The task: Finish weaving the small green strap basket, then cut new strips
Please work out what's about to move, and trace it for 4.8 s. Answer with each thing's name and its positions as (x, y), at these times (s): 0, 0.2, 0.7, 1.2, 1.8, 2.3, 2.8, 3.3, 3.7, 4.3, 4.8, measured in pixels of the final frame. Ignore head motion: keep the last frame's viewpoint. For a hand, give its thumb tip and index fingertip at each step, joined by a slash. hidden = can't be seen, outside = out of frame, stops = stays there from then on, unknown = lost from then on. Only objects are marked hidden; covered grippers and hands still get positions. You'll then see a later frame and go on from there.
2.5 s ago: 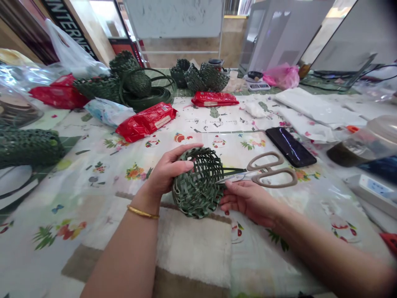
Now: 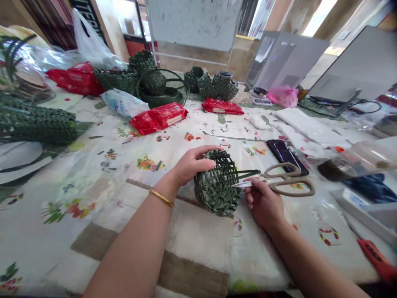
small green woven basket: (217, 183) (219, 183) (218, 191) (218, 184) (221, 188) (220, 192) (222, 187) (224, 186) (224, 185) (225, 184) (218, 179)
scissors with beige handles: (274, 181) (279, 184) (267, 183) (272, 184) (257, 174) (252, 164) (247, 185) (240, 180) (257, 177) (258, 180) (260, 176)
left hand: (218, 165)/(224, 150) (214, 165)/(223, 149) (226, 180)/(234, 158) (221, 170)/(231, 153) (226, 172)/(237, 156) (227, 179)/(242, 162) (226, 169)/(233, 155) (229, 169)/(234, 155) (227, 168)/(233, 155) (228, 168)/(232, 154) (217, 165)/(221, 147)
right hand: (251, 180)/(248, 182) (255, 180)/(251, 181) (243, 180)/(238, 178) (247, 180)/(244, 176) (236, 176)/(233, 175) (257, 152)/(258, 137) (252, 195)/(253, 172) (241, 185)/(245, 176) (237, 190)/(234, 186) (233, 186)/(233, 189) (243, 195)/(243, 201)

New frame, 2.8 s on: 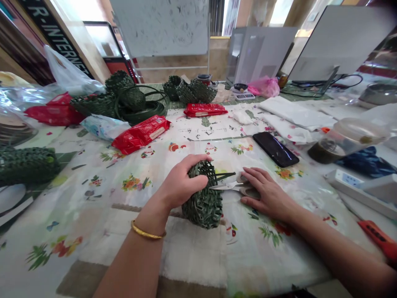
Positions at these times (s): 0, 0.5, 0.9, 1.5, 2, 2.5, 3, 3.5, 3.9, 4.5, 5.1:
small green woven basket: (203, 197) (201, 196) (200, 194) (197, 195) (193, 187) (191, 188) (195, 190) (196, 193) (196, 190) (191, 188) (181, 170)
scissors with beige handles: (236, 185) (229, 182) (243, 177) (245, 179) (243, 176) (242, 182) (244, 184) (243, 184) (243, 181) (237, 177) (277, 130)
left hand: (204, 177)/(211, 160) (206, 176)/(213, 160) (205, 176)/(211, 160) (207, 175)/(211, 159) (195, 175)/(199, 155) (180, 181)/(193, 158) (187, 181)/(199, 159) (186, 186)/(199, 163) (182, 187)/(196, 163) (171, 183)/(186, 159) (150, 166)/(156, 144)
right hand: (242, 196)/(240, 171) (230, 187)/(233, 176) (225, 193)/(223, 190) (222, 189)/(223, 193) (228, 199)/(230, 205) (218, 191)/(219, 200) (214, 195)/(218, 207) (210, 192)/(218, 205) (213, 196)/(218, 202) (214, 189)/(214, 183) (258, 132)/(255, 137)

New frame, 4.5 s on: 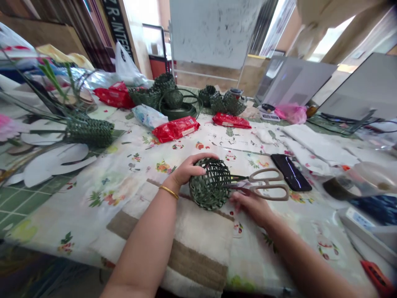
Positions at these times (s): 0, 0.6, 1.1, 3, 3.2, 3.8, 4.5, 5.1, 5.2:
small green woven basket: (210, 184) (204, 167) (210, 168) (224, 157) (222, 155) (217, 152) (230, 171) stops
scissors with beige handles: (254, 184) (300, 154) (275, 181) (251, 171) (251, 171) (256, 170) (265, 165) (255, 167) (256, 165)
left hand: (206, 173)/(218, 158) (191, 156)/(198, 141) (203, 157)/(203, 142) unknown
right hand: (233, 189)/(232, 185) (282, 152)/(278, 156) (243, 159)/(235, 165) (252, 177)/(254, 174) (252, 176)/(254, 174) (255, 177)/(254, 175) (259, 175)/(258, 164) (245, 182)/(258, 161) (245, 182)/(257, 161)

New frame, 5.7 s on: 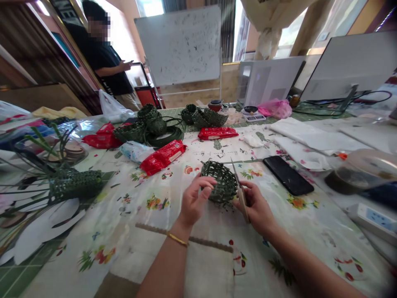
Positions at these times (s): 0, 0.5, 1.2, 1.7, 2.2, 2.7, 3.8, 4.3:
small green woven basket: (220, 182) (225, 183) (222, 196) (225, 198) (220, 204) (215, 213) (218, 221) (217, 221)
scissors with beige handles: (241, 192) (255, 186) (236, 210) (239, 213) (254, 202) (262, 220) (275, 228) (273, 229)
left hand: (209, 187)/(214, 190) (221, 195)/(220, 196) (217, 187)/(217, 184) (220, 189)/(221, 187) (210, 187)/(212, 195) (211, 194)/(210, 201) (218, 205)/(215, 216) (218, 206)/(212, 217)
right hand: (233, 200)/(239, 183) (246, 195)/(252, 178) (231, 222)/(233, 198) (239, 217)/(234, 203) (244, 206)/(248, 196) (261, 241)/(252, 220) (273, 245)/(261, 231) (271, 245)/(246, 224)

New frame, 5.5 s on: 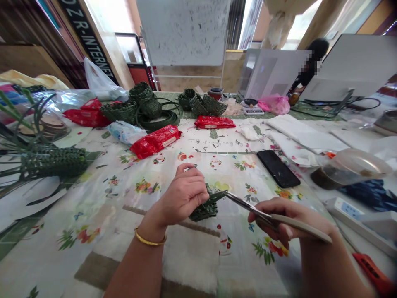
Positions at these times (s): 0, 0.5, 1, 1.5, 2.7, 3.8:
small green woven basket: (206, 208) (207, 210) (208, 214) (206, 215) (202, 215) (215, 184)
scissors with beige handles: (273, 219) (273, 220) (268, 222) (270, 220) (269, 219) (256, 176)
left hand: (209, 192)/(201, 201) (211, 195)/(202, 204) (215, 200)/(205, 209) (214, 199)/(203, 209) (213, 198)/(202, 207) (209, 174)/(207, 178)
right hand: (282, 236)/(249, 223) (278, 237)/(250, 223) (268, 242)/(245, 222) (265, 236)/(244, 217) (266, 235)/(248, 219) (255, 180)/(251, 173)

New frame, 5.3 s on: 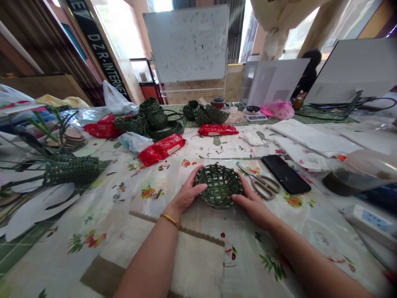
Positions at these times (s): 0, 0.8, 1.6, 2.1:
small green woven basket: (218, 185) (225, 189) (229, 187) (231, 189)
left hand: (207, 185)/(203, 166) (214, 184)/(207, 167) (213, 178)/(216, 169) (228, 192)/(224, 174)
right hand: (232, 193)/(236, 170) (238, 200)/(243, 173) (247, 187)/(243, 170) (253, 178)/(241, 174)

